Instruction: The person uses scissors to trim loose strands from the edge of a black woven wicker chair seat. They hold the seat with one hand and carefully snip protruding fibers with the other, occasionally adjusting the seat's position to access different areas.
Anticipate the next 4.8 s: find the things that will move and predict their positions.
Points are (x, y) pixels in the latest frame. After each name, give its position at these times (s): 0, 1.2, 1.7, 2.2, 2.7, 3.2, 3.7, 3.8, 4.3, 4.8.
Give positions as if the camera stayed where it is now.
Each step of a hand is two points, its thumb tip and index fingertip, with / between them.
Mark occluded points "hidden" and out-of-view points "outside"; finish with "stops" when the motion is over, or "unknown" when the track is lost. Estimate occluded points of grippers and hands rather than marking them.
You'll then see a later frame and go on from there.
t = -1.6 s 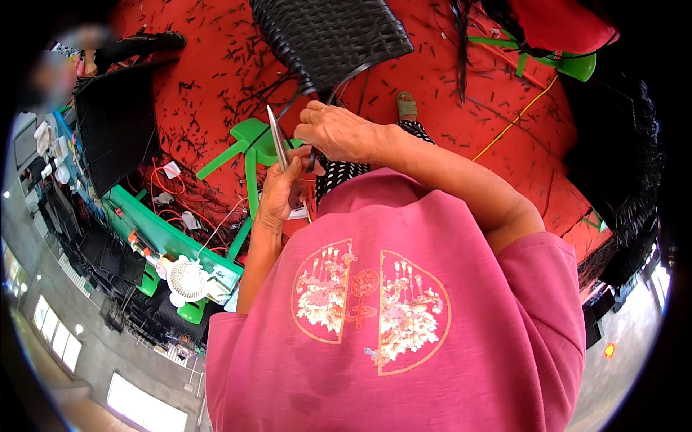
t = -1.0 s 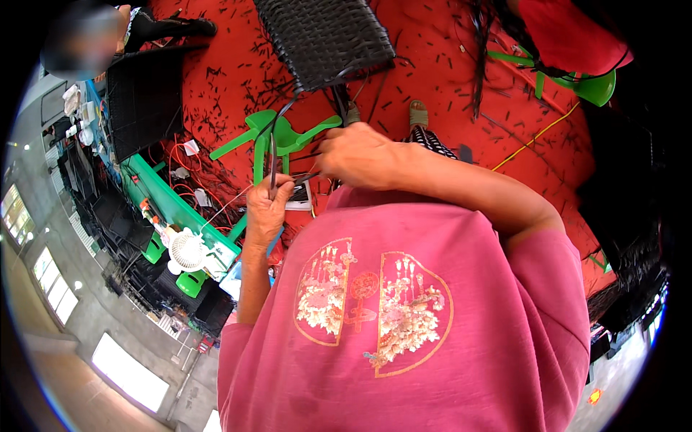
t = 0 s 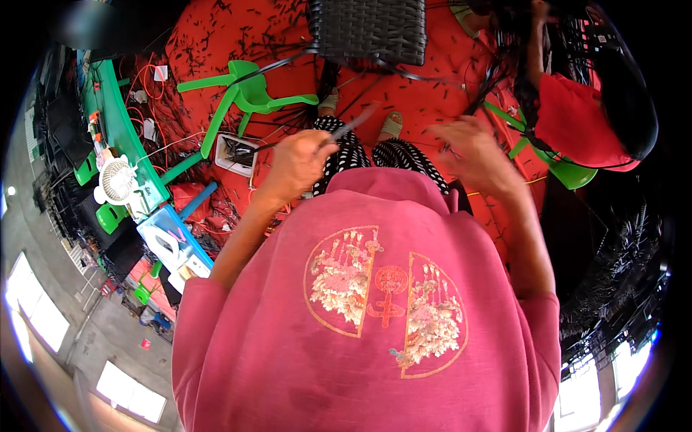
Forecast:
silver metal scissors: (346, 127) (362, 142) (282, 50) (298, 42) (306, 45) (308, 46) (311, 46) (312, 47) (316, 36) (318, 34)
black woven wicker seat: (369, 29) (369, 29) (369, 29) (369, 29) (369, 29) (369, 29) (363, 17) (363, 18) (365, 6) outside
black wicker strand: (416, 77) (416, 77) (380, 69) (366, 57) (355, 52) (346, 45) (332, 38) (329, 38) (325, 56) (325, 56)
left hand: (334, 147)/(327, 146) (348, 158)/(346, 154) (308, 56)/(310, 63) (328, 43)/(317, 49) (335, 49)/(330, 46) (337, 56)/(331, 49) (338, 46)/(334, 45) (338, 46)/(334, 44) (349, 45)/(341, 43) (351, 38)/(341, 45)
right hand: (442, 156)/(434, 129) (388, 161)/(387, 157) (392, 41)/(400, 36) (370, 53)/(376, 44) (370, 54)/(373, 43) (366, 54)/(370, 43) (363, 52)/(369, 43) (364, 52)/(370, 42) (356, 44)/(378, 7) (364, 25)/outside

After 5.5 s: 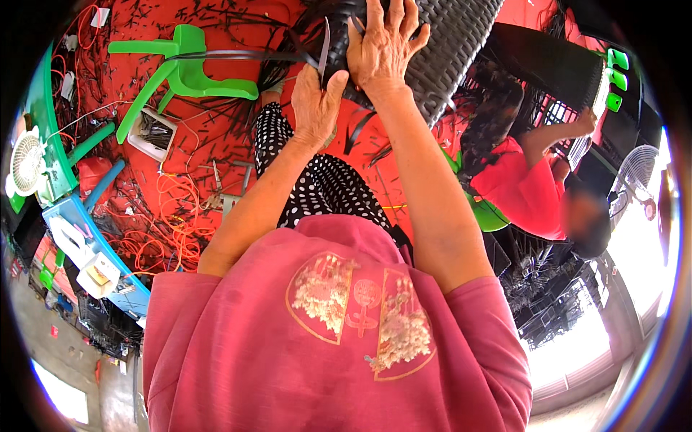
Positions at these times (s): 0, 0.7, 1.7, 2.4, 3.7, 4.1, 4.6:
silver metal scissors: (324, 52) (338, 61) (322, 43) (320, 45) (310, 50) (359, 92) (373, 137)
black woven wicker seat: (422, 45) (425, 55) (429, 13) outside (401, 78) stops
black wicker strand: (357, 130) (357, 130) (357, 130) (357, 130) (357, 130) (405, 166) (421, 135)
left hand: (345, 74)/(334, 68) (341, 80)/(339, 81) (333, 68)/(332, 76) (340, 63)/(333, 74) (311, 77)/(319, 90) (350, 117)/(350, 116) (370, 149)/(370, 158)
right hand: (357, 20)/outside (358, 25)/outside (343, 25)/(387, 2) (343, 3)/outside (420, 153)/(394, 141) (403, 160)/(384, 167) (407, 137)/(389, 142)

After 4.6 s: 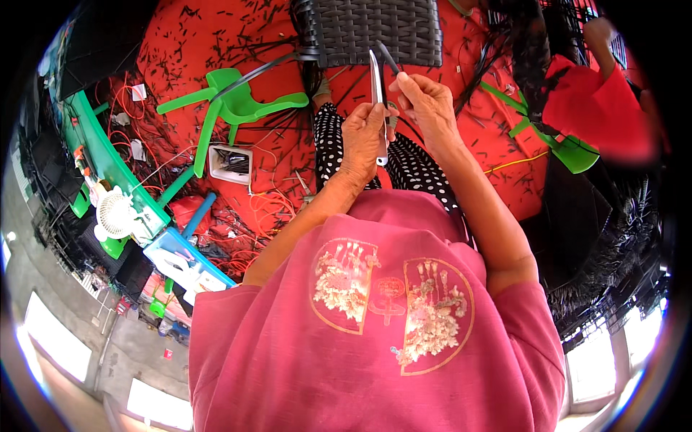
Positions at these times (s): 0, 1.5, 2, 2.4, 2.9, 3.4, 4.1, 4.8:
silver metal scissors: (377, 92) (334, 95) (337, 70) (341, 59) (324, 66) (331, 66) stops
black wicker strand: (391, 65) (387, 100) (390, 103) (396, 98) (379, 82) (364, 87) (379, 58) (365, 58)
left hand: (379, 104)/(386, 112) (320, 116)/(330, 86) (306, 84)/(336, 63) (314, 61)/(342, 54) (296, 72)/(290, 77) (300, 65)/(292, 69) stops
right hand: (402, 77)/(393, 90) (394, 104)/(382, 85) (393, 105)/(385, 86) (389, 111)/(388, 92) (409, 72)/(413, 76) (379, 57)/(380, 62) (393, 65)/(399, 76) (380, 65)/(389, 77)

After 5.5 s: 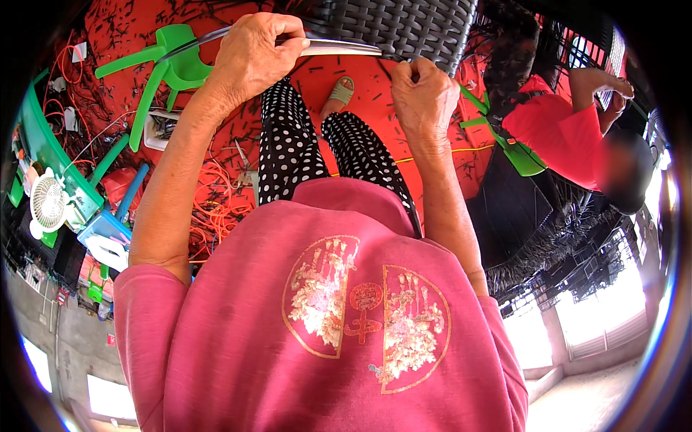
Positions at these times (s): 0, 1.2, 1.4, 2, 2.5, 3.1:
black wicker strand: (400, 60) (384, 71) (372, 77) (407, 71) (381, 62) (388, 66)
left hand: (297, 40)/(287, 42) (305, 40)/(293, 43) (304, 36)/(291, 37) (304, 30)/(287, 41) (287, 28)/(268, 38) (294, 42)/(297, 38)
right hand: (408, 63)/(409, 78) (403, 60)/(409, 71) (401, 58)/(410, 69) (411, 63)/(422, 67) (394, 52)/(402, 55) (420, 30)/(419, 24)

